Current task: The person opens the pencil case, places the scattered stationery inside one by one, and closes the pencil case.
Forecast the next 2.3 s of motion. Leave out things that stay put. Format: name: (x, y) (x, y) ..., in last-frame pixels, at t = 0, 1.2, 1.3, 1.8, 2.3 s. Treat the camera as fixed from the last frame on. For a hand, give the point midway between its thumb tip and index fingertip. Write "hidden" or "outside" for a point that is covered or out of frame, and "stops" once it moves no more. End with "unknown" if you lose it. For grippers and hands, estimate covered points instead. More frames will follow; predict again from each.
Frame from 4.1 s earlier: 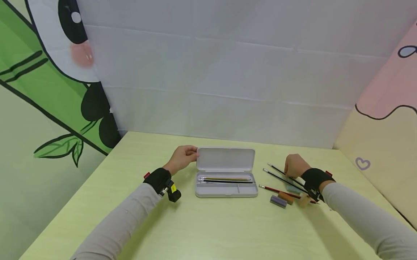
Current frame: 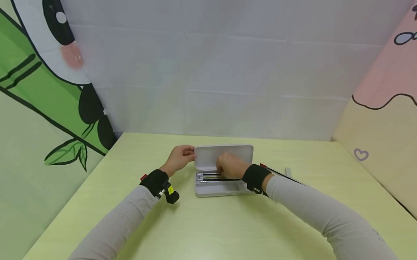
right hand: (215, 172) (241, 168) (247, 166) (275, 168) unknown

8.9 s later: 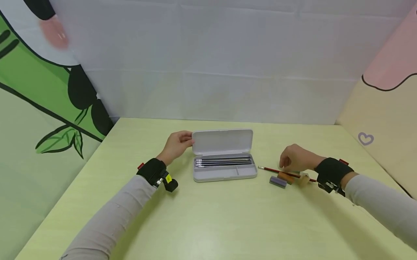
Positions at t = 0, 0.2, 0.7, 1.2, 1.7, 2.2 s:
red pencil: (288, 174) (288, 174) (288, 172) (282, 161) (267, 152) hidden
right hand: (276, 169) (276, 171) (276, 170) (270, 159) (254, 151) unknown

